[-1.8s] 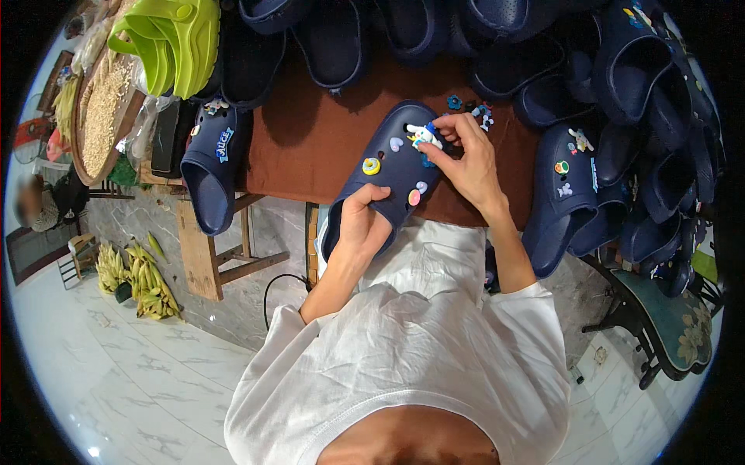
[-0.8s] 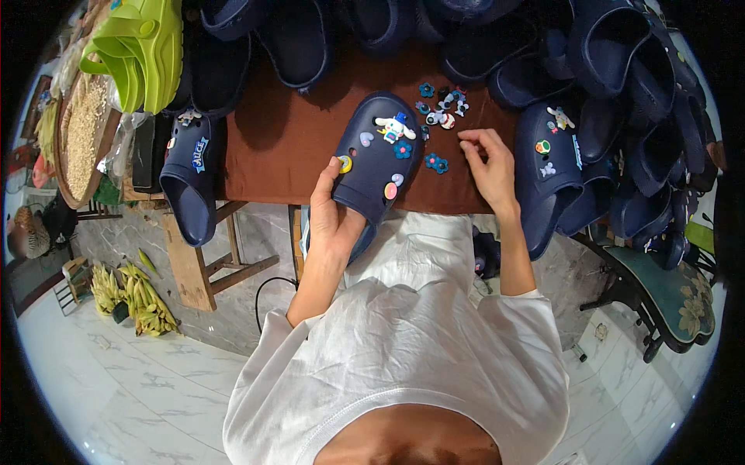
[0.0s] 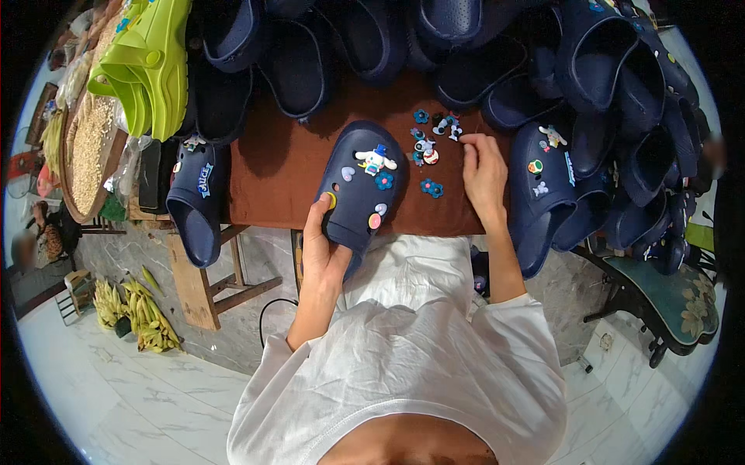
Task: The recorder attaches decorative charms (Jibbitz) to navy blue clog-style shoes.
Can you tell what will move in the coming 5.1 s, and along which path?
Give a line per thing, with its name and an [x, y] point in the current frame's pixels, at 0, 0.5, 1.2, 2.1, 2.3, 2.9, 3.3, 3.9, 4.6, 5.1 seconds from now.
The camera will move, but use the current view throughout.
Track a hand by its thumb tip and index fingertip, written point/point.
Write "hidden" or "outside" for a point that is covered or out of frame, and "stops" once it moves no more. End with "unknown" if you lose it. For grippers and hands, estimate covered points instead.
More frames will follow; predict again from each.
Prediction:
navy clog with flower, heart and yellow ring charms: [356, 195] [358, 196] [367, 201] [363, 209] [362, 206] [373, 190] [406, 162] [411, 120] [330, 65] [199, 3]
small lavender figure charm: hidden [457, 128] [385, 195] [386, 194] [385, 190] [357, 175] [377, 142] [387, 99] [286, 43] outside
left hand: [325, 194]/[336, 188] [334, 196]/[345, 188] [360, 194]/[371, 188] [381, 201]/[381, 190] [381, 201]/[382, 188] [346, 193]/[362, 182] [360, 163]/[386, 149] [426, 183]/[407, 140] [411, 227]/[361, 166] [236, 175]/[208, 131]
right hand: [469, 147]/[466, 140] [455, 133]/[459, 122] [396, 194]/[385, 185] [399, 195]/[389, 184] [399, 193]/[389, 179] [425, 208]/[441, 182] [381, 254]/[401, 215] [406, 219]/[421, 183] [387, 198]/[380, 143] [276, 120]/[273, 56]

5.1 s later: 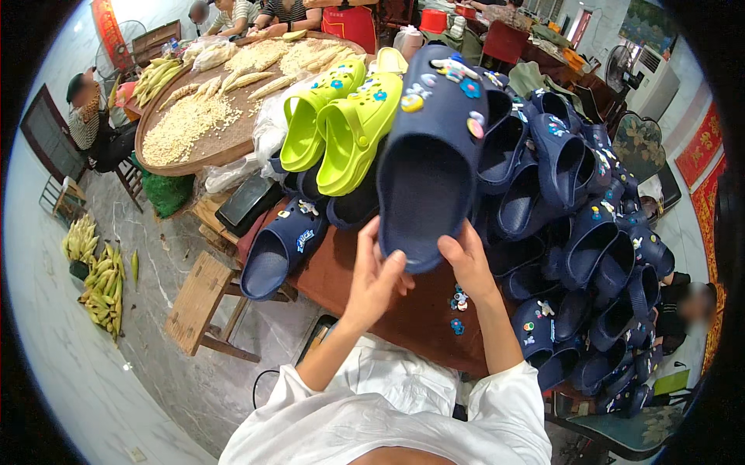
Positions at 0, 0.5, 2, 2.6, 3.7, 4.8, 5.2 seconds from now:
navy clog with flower, heart and yellow ring charms: [433, 151] [400, 83] hidden hidden hidden hidden hidden
navy clog with blue lettering and cup charms: [283, 246] [283, 246] [283, 246] [304, 264] [340, 295] [396, 323] [401, 325]
lime green clog with charms: [355, 130] [355, 130] [355, 130] [355, 130] [355, 130] [328, 180] [335, 203]
lime green clog with charms: [310, 119] [310, 119] [310, 119] [310, 119] [310, 119] [282, 169] [282, 187]
left hand: [399, 250]/[381, 216] [376, 118]/[354, 104] [310, 255]/[296, 238] [311, 285]/[304, 284] [341, 309]/[338, 322] [314, 242]/[289, 240] [313, 252]/[278, 237]
right hand: [441, 237]/[439, 204] [455, 300]/[453, 291] [458, 325]/[458, 319] [475, 315]/[475, 309] [382, 330]/[397, 302] [419, 341]/[426, 312] [425, 344]/[433, 316]

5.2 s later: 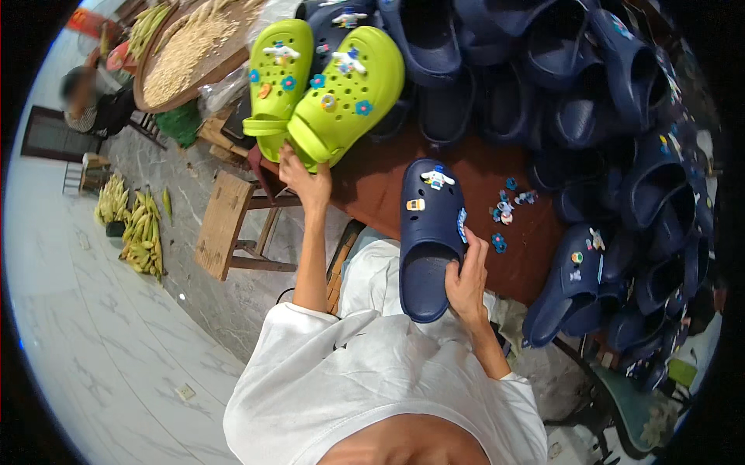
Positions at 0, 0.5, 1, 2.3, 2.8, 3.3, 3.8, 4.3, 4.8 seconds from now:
navy clog with blue lettering and cup charms: [432, 237] [446, 235] [442, 221] [440, 220] [440, 220] [444, 219] [451, 226] [449, 230] [444, 230]
small teal and pink charm: hidden hidden hidden hidden [501, 212] [491, 209] [494, 217] [492, 223] [487, 220]
left hand: [327, 154]/[286, 143] [386, 221]/[387, 210] [436, 227]/[443, 217] [441, 198]/[452, 196] [445, 197]/[459, 194] [453, 211]/[462, 206] [460, 219]/[469, 214] [458, 221]/[468, 218] [451, 217]/[464, 218]
right hand: [458, 261]/[468, 228] [461, 268]/[481, 239] [492, 252]/[495, 241] [503, 221]/[504, 208] [499, 215]/[501, 208] [491, 211]/[493, 204] [496, 219]/[502, 207] [493, 220]/[502, 205] [495, 214]/[497, 207]

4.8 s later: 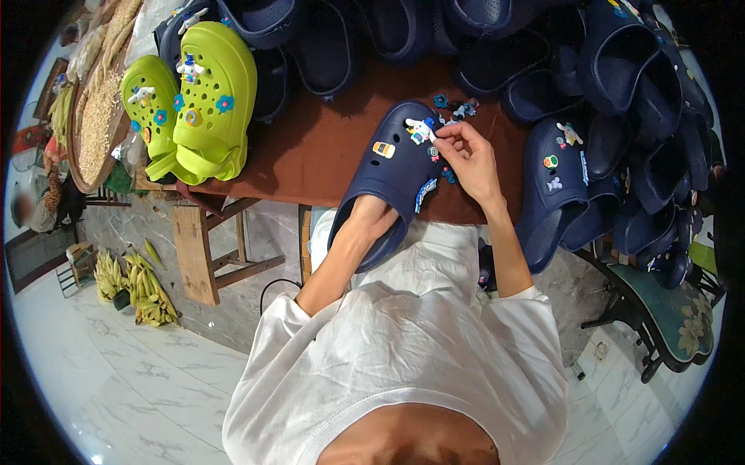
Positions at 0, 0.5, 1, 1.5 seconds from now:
small teal and pink charm: [433, 152] [419, 145] [421, 145] [429, 148]
small whitish charm: hidden [460, 131] [459, 129] [432, 128]
left hand: [389, 163]/[407, 158] [373, 161]/[386, 153] [371, 164]/[381, 154] [378, 159]/[392, 149]
right hand: [437, 144]/[437, 135] [473, 136]/[473, 129] [461, 136]/[463, 125] [448, 134]/[444, 123]

